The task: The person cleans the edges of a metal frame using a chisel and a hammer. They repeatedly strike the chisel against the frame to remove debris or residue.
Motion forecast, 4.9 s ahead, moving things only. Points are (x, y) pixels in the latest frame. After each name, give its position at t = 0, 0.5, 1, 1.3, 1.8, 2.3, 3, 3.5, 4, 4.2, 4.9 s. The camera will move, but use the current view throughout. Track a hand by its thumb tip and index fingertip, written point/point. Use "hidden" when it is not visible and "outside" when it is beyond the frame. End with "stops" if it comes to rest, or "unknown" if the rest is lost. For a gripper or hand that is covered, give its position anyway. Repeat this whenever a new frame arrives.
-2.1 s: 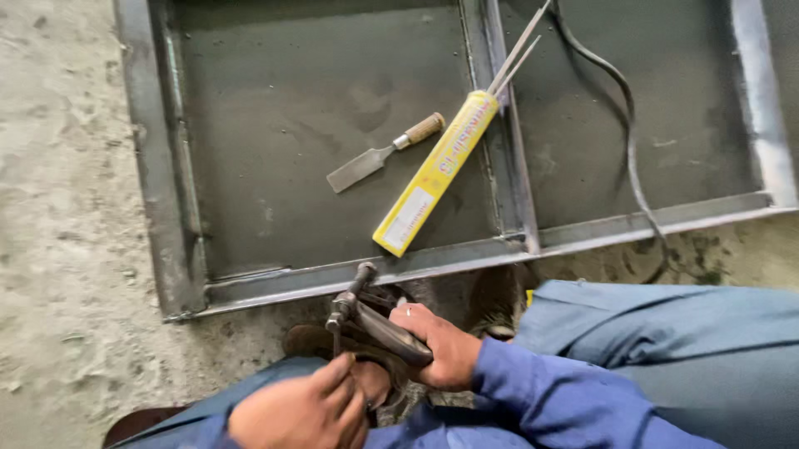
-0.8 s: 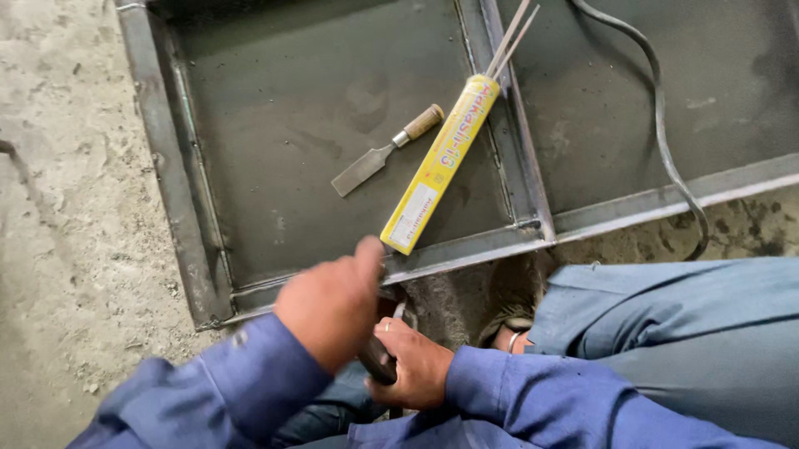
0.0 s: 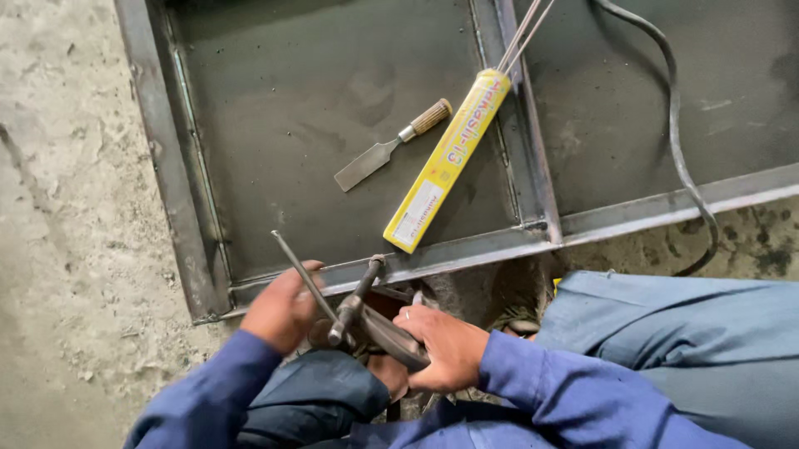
metal C-clamp: (375, 327) (386, 329) (396, 332) (381, 339) (375, 352) (351, 309) (346, 333) (343, 330) (318, 334) (319, 335) (308, 309)
left hand: (321, 284)/(318, 260) (349, 249)/(357, 233) (341, 215)/(354, 211) (374, 199)/(389, 190) (403, 235)/(393, 223) (458, 338)/(425, 332) (370, 354)/(308, 301) (311, 313)/(337, 262) (292, 302)/(271, 267) (350, 311)/(330, 292) (354, 300)/(345, 281)
right hand: (405, 383)/(401, 354) (436, 368)/(424, 337) (458, 348)/(427, 322) (386, 387)/(383, 334) (375, 388)/(380, 363) (372, 404)/(360, 379) (362, 395)/(340, 342) (331, 387)/(326, 330) (362, 303)/(366, 285) (303, 308)/(288, 277) (307, 282)/(294, 279)

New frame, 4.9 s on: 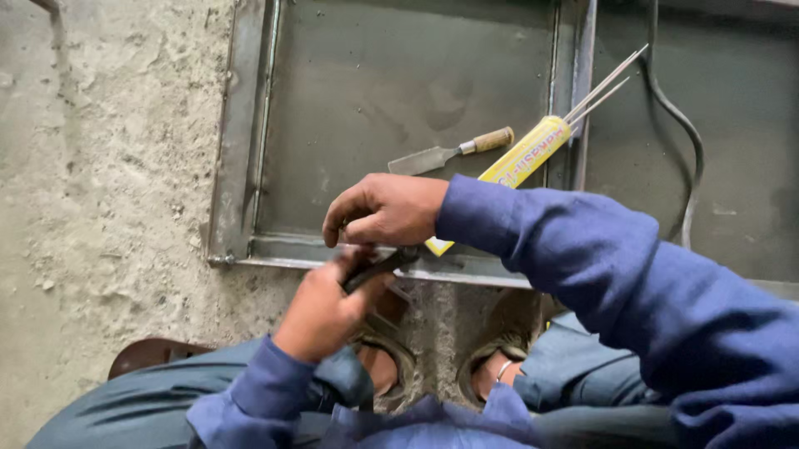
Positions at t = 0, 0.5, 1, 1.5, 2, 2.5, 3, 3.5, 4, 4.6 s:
metal C-clamp: (375, 269) (382, 254) (388, 289) (358, 273) stops
wooden-handled chisel: (452, 152) (452, 152) (452, 152) (452, 152) (469, 226) (376, 220) (359, 224) (400, 216) (318, 163) (225, 222)
left hand: (383, 282)/(375, 263) (372, 328)/(376, 303) (367, 354)/(367, 341) (340, 246)/(330, 227) (262, 164)/(243, 149) (268, 192)/(243, 162) (272, 212)/(247, 177) (293, 241)/(263, 199) (355, 188)/(331, 141) (241, 217)/(231, 211)
right hand: (345, 252)/(329, 246) (417, 319)/(438, 331) (387, 352)/(395, 367) (499, 167)/(511, 129) (530, 252)/(495, 209) (435, 234)/(410, 214) (429, 242)/(400, 220) (458, 227)/(432, 209) (365, 147)/(358, 149) (387, 264)/(378, 224)

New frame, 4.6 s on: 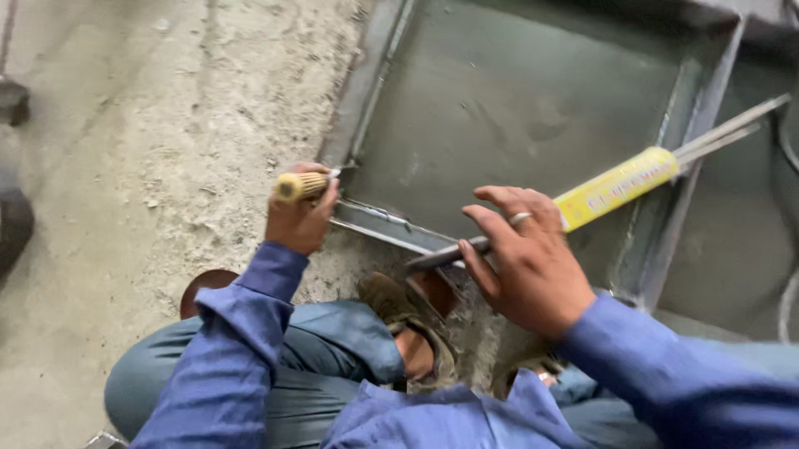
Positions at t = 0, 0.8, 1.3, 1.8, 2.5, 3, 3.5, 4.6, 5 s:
wooden-handled chisel: (318, 182) (319, 197) (328, 200) (333, 203) (335, 210) (334, 208) (326, 212) (340, 214) (330, 216)
left hand: (332, 181)/(324, 174) (331, 200)/(323, 192) (336, 201)/(330, 195) (344, 204)/(336, 195) (345, 208)/(341, 192) (343, 212)/(336, 200) (343, 205)/(335, 194) (351, 216)/(346, 204) (347, 212)/(340, 201)
right hand: (470, 252)/(472, 212) (467, 254)/(467, 225) (466, 256)/(465, 228) (467, 257)/(466, 228) (464, 262)/(464, 233) (462, 254)/(462, 224) (463, 258)/(464, 228) stops

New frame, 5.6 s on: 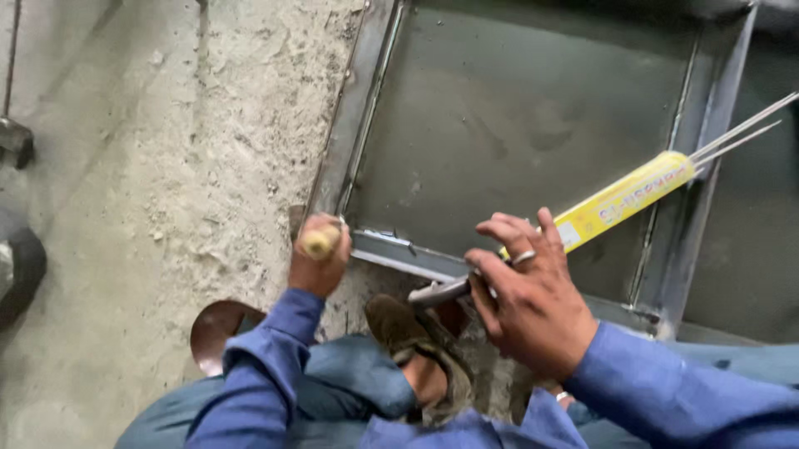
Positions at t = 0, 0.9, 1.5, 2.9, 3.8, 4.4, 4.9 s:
wooden-handled chisel: (330, 232) (350, 237) (332, 234) (336, 231) (325, 234) (328, 234) (333, 236)

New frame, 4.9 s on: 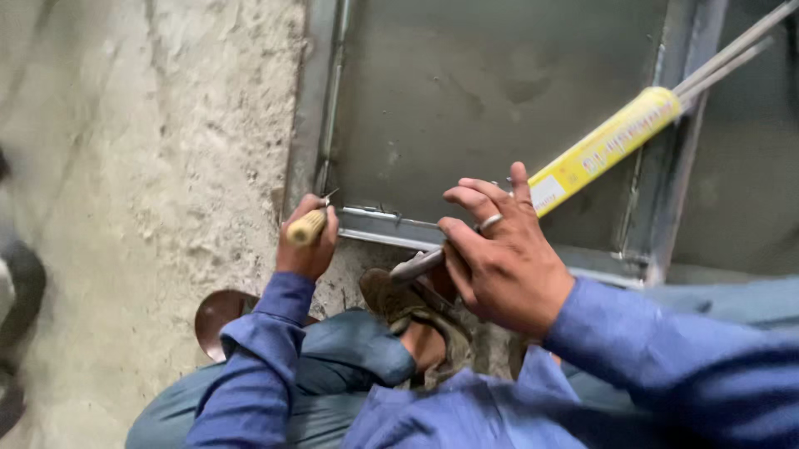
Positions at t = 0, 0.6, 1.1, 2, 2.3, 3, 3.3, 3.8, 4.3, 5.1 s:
wooden-handled chisel: (316, 215) (315, 215) (305, 211) (263, 189) (255, 213) (738, 129) (716, 139) (541, 194) (437, 185) (417, 187)
left hand: (332, 206)/(326, 205) (330, 204)/(324, 209) (325, 205)/(318, 202) (269, 190)/(266, 182) (265, 210)/(262, 203) (311, 232)/(298, 201) (275, 286)/(264, 267) (245, 313)/(230, 291) (306, 286)/(295, 258) (307, 290)/(292, 259)
right hand: (454, 263)/(446, 231) (449, 258)/(442, 227) (445, 254)/(442, 226) (449, 244)/(442, 210) (443, 249)/(449, 195) outside/(777, 131) (782, 177)/(766, 146) (589, 200)/(554, 183) (474, 194)/(446, 179) (464, 194)/(433, 176)

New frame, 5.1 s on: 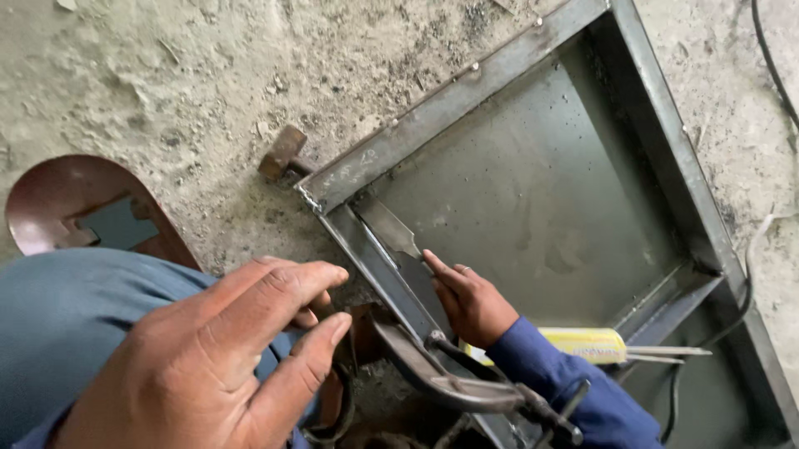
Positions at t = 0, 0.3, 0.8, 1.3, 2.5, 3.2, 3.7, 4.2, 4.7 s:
wooden-handled chisel: (418, 256) (453, 302) (453, 301) (474, 319) (415, 241) (406, 259) (405, 248) (470, 247) (244, 156)
left hand: (329, 338)/(328, 280) (309, 338)/(307, 283) (309, 326)/(304, 271) (298, 355)/(299, 283) (326, 360)/(322, 292) (324, 384)/(320, 311) (326, 349)/(315, 284) (370, 291)/(396, 217) (285, 166)/(273, 160)
right hand: (451, 297)/(440, 260) (466, 319)/(455, 282) (477, 335)/(467, 296) (490, 352)/(480, 311) (439, 283)/(426, 249) (433, 293)/(423, 260) (433, 285)/(423, 253) (496, 296)/(474, 247) (512, 348)/(580, 275)

